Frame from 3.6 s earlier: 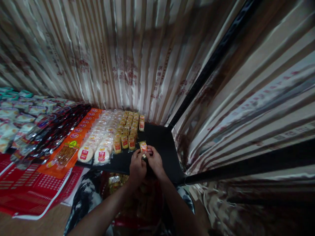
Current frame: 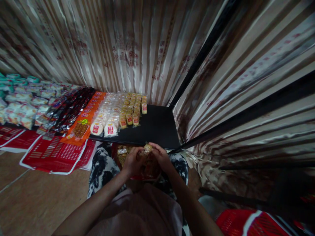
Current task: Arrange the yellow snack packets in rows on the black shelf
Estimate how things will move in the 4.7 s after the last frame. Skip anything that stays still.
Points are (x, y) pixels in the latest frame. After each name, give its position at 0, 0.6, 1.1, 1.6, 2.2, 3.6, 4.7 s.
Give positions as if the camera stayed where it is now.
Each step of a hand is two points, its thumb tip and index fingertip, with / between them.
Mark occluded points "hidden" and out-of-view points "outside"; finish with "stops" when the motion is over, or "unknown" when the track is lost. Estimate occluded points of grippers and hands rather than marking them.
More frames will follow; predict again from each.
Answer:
yellow snack packet with red label: (146, 150) (146, 143) (145, 136) (149, 124) (145, 108) stops
left hand: (144, 157)/(145, 150) (145, 147)/(143, 145) (144, 134)/(143, 138) (146, 124)/(144, 120) (147, 118)/(147, 114) (149, 123)/(150, 120) (139, 160)/(142, 159)
right hand: (152, 150)/(149, 144) (152, 141)/(149, 139) (151, 139)/(151, 133) (150, 128)/(150, 125) (147, 114)/(147, 111) (149, 123)/(147, 116) (143, 162)/(139, 159)

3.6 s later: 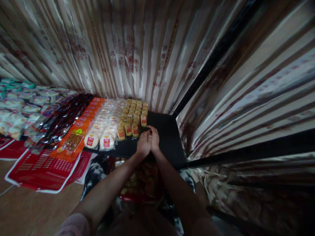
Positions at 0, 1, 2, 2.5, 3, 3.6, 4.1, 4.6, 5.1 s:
yellow snack packet with red label: hidden hidden (138, 168) (148, 149) (149, 132) (144, 125) stops
left hand: (149, 137)/(150, 132) (138, 177)/(141, 175) (134, 170)/(139, 164) (141, 155)/(144, 147) (145, 146)/(147, 135) (144, 142)/(145, 129) (143, 145)/(147, 136) (149, 189)/(151, 185) (153, 193)/(153, 186)
right hand: (150, 134)/(147, 126) (143, 179)/(138, 175) (144, 181)/(139, 174) (150, 153)/(148, 147) (151, 135)/(151, 130) (146, 127)/(147, 122) (149, 134)/(148, 129) (152, 180)/(147, 175) (151, 183)/(149, 179)

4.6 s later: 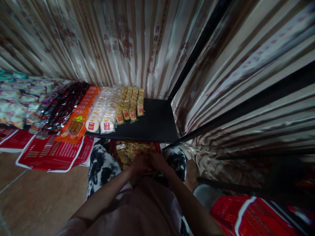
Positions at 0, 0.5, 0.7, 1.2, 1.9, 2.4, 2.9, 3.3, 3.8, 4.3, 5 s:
yellow snack packet with red label: hidden hidden hidden (147, 151) (145, 148) (143, 145) (145, 140) (151, 124) (142, 113) (141, 112) (139, 113)
left hand: (148, 162)/(150, 159) (152, 166)/(151, 161) (148, 162)/(150, 161) (146, 156)/(145, 153) (141, 150)/(142, 148) (140, 146)/(141, 145) (142, 144)/(144, 146) (140, 140)/(143, 137) (139, 127)/(142, 121) (139, 126)/(142, 119) (138, 127)/(142, 124)
right hand: (150, 155)/(146, 152) (150, 159)/(148, 156) (150, 157)/(148, 157) (153, 145)/(151, 145) (151, 146)/(149, 138) (149, 141)/(147, 146) (148, 141)/(147, 141) (152, 125)/(153, 119) (144, 116)/(144, 108) (143, 117)/(144, 111) (143, 116)/(143, 112)

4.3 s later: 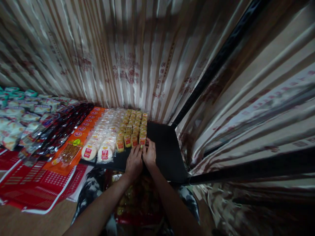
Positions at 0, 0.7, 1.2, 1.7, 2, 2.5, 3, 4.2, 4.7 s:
yellow snack packet with red label: hidden hidden hidden hidden hidden (143, 194) (144, 197) (142, 160) (142, 144)
left hand: (140, 156)/(144, 148) (139, 157)/(143, 154) (145, 198)/(148, 199) unknown
right hand: (145, 145)/(146, 138) (145, 145)/(146, 139) (149, 188)/(145, 186) (146, 201)/(141, 200) (147, 198)/(141, 197) (145, 195)/(144, 188) (144, 204)/(143, 194) (145, 164)/(144, 160) (144, 149)/(145, 146)

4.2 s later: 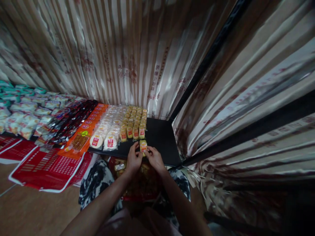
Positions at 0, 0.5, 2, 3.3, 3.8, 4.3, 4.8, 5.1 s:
yellow snack packet with red label: (143, 147) (143, 134) stops
yellow snack packet with red label: hidden hidden hidden (139, 171) (139, 165) (137, 144) (136, 135) (136, 136)
left hand: (141, 152)/(139, 143) (140, 147)/(143, 141) (134, 179)/(136, 177) (134, 169)/(134, 165) (137, 164)/(139, 158) (135, 145)/(133, 138) (135, 136)/(133, 129) (135, 136)/(133, 129)
right hand: (145, 151)/(144, 148) (144, 139)/(145, 137) (142, 178)/(139, 173) unknown

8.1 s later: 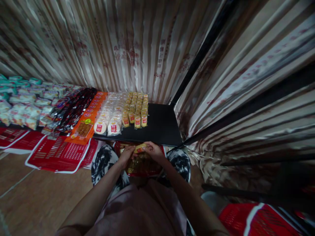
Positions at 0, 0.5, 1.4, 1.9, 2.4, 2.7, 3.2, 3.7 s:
yellow snack packet with red label: (141, 148) (139, 142) (130, 122) (131, 121) stops
left hand: (137, 146)/(137, 149) (136, 145)/(137, 147) (132, 126)/(127, 122) (133, 124)/(128, 120) (133, 123)/(130, 124) (132, 123)/(130, 123) (132, 124)/(132, 124) (134, 151)/(134, 151)
right hand: (143, 148)/(143, 145) (140, 146)/(140, 143) (142, 129)/(139, 123) (143, 129)/(140, 123) (143, 129)/(139, 123) (143, 129)/(140, 123) (143, 131)/(139, 123) (138, 146)/(135, 142)

